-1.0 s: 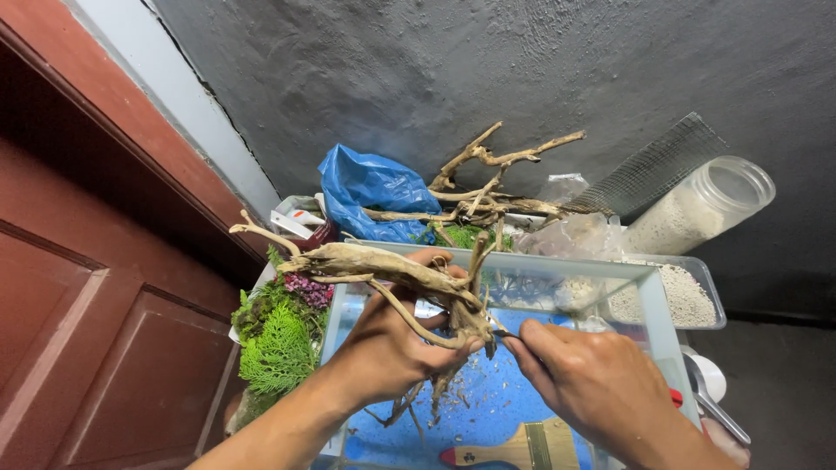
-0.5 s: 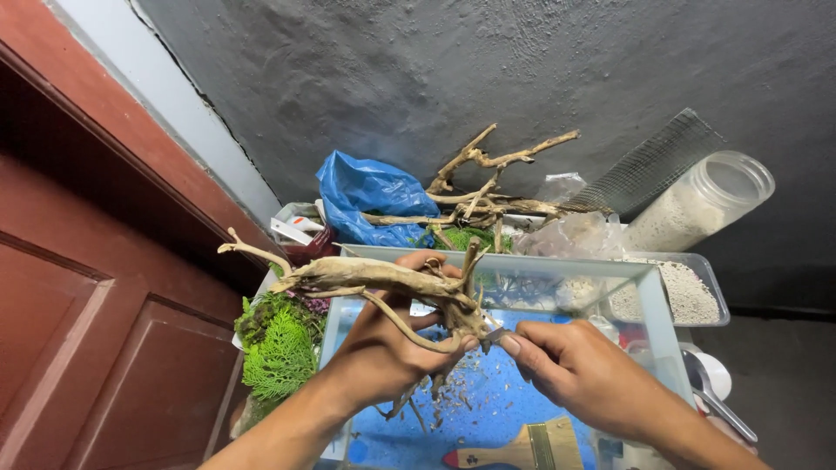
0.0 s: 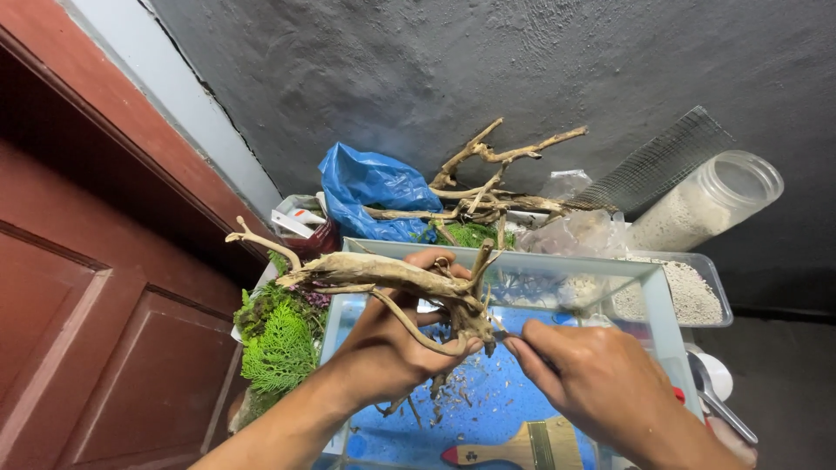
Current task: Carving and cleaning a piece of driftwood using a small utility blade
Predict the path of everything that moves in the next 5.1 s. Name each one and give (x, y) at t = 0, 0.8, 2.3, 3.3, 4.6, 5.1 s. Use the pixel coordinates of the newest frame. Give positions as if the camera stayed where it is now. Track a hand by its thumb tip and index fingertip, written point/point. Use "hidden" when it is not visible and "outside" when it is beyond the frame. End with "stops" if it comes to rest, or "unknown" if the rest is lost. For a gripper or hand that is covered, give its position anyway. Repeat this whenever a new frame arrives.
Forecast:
left hand: (479, 344)/(457, 259) (476, 345)/(452, 257) (479, 343)/(459, 259) (482, 350)/(462, 265) (483, 343)/(467, 285) (484, 352)/(459, 266)
right hand: (514, 351)/(549, 361) (523, 353)/(550, 370) (510, 351)/(539, 366) (504, 345)/(538, 386) (516, 350)/(552, 368) (513, 356)/(550, 369)

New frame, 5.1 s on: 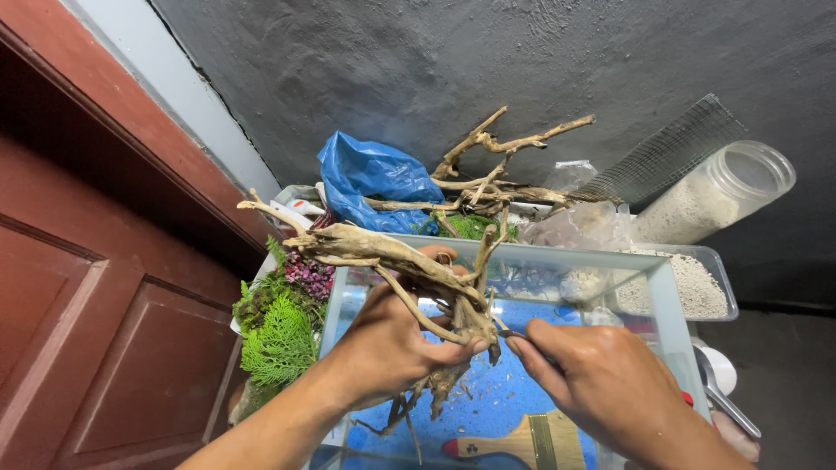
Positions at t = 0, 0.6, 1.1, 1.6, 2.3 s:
branching driftwood piece: (431, 272) (435, 276) (428, 276) (430, 268) (448, 244)
red-handled utility knife: (511, 334) (508, 338) (511, 327) (517, 337) (570, 321)
left hand: (486, 347)/(462, 258) (482, 353)/(466, 265) (482, 346)/(459, 259) (486, 340)/(478, 292) (470, 306)/(484, 270)
right hand: (516, 351)/(553, 364) (510, 349)/(547, 374) (513, 331)/(554, 377) (519, 351)/(560, 365) (584, 338)/(579, 329)

